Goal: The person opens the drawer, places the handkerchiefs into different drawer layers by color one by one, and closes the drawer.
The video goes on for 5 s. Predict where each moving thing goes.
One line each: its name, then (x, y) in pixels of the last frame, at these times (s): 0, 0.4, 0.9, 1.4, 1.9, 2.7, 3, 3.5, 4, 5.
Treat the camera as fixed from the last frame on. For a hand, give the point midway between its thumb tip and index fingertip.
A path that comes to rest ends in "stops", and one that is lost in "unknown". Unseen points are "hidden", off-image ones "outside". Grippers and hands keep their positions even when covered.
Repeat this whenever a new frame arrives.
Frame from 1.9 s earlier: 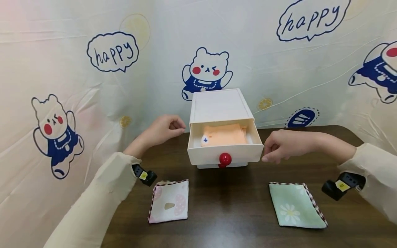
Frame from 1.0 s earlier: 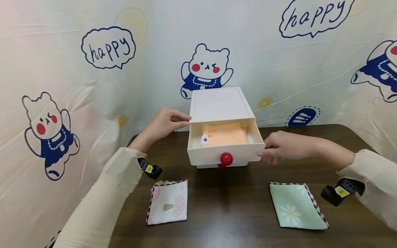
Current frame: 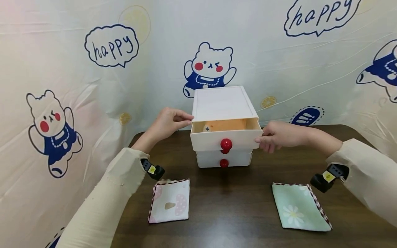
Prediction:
white drawer with red knob: (226, 138) (225, 134) (225, 131) (224, 129) stops
right hand: (253, 145) (251, 141) (249, 136) (249, 134) (247, 133) (237, 137) (236, 142) (234, 147) (230, 151) (224, 158)

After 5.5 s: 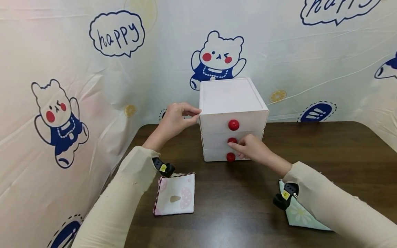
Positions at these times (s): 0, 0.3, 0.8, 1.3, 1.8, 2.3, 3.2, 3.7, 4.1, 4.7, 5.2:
white drawer with red knob: (232, 140) (232, 140) (232, 142) (233, 145) (234, 148) (234, 151) (235, 155) (236, 158) (236, 160) (237, 163) (238, 167)
right hand: (228, 151) (228, 147) (228, 149) (228, 153) (228, 157) (230, 162) (232, 169) (232, 173) (234, 177) (234, 181) (234, 186)

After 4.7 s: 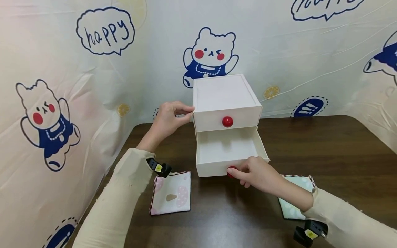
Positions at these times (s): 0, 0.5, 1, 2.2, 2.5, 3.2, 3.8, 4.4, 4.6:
left hand: (188, 112) (188, 112) (188, 112) (188, 112) (187, 112) (183, 120) (179, 144) (183, 162) (188, 169)
right hand: (228, 179) (228, 183) (228, 183) (231, 180) (230, 183) (239, 183) (252, 183) (264, 182) (269, 182)

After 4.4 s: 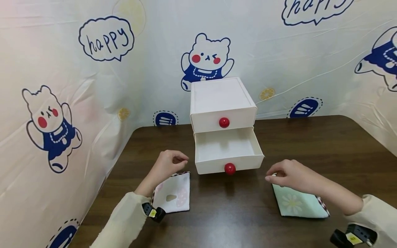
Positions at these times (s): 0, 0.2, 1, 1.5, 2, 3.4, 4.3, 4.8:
green daisy handkerchief: (298, 200) (298, 200) (298, 200) (298, 200) (298, 200) (298, 200) (298, 200) (298, 182)
left hand: (182, 162) (187, 169) (209, 195) (228, 204) (241, 205) (269, 199) (277, 195) (278, 195)
right hand: (260, 180) (264, 179) (281, 179) (286, 181) (291, 181) (304, 182) (306, 189) (304, 189)

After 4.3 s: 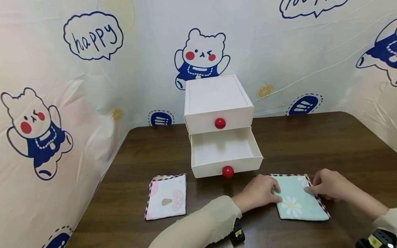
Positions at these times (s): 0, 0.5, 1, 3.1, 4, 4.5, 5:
green daisy handkerchief: (298, 197) (298, 197) (297, 198) (311, 172) (293, 159) (279, 155) (268, 149)
left hand: (276, 197) (277, 197) (276, 196) (287, 170) (268, 156) (254, 153) (243, 148)

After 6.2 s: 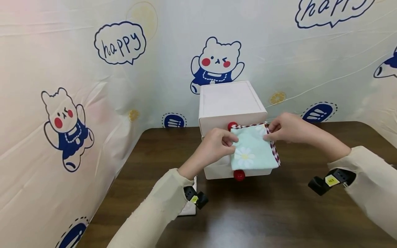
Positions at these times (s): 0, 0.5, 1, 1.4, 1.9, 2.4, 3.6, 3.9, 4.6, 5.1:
green daisy handkerchief: (252, 147) (245, 149) (241, 150) (239, 150) (239, 149) (238, 150) (236, 152) stops
left hand: (231, 146) (224, 148) (220, 148) (219, 148) (220, 146) (219, 144) (216, 147) stops
right hand: (261, 139) (253, 142) (249, 146) (248, 147) (247, 145) (246, 143) (247, 146) (247, 146) (246, 149) (245, 149)

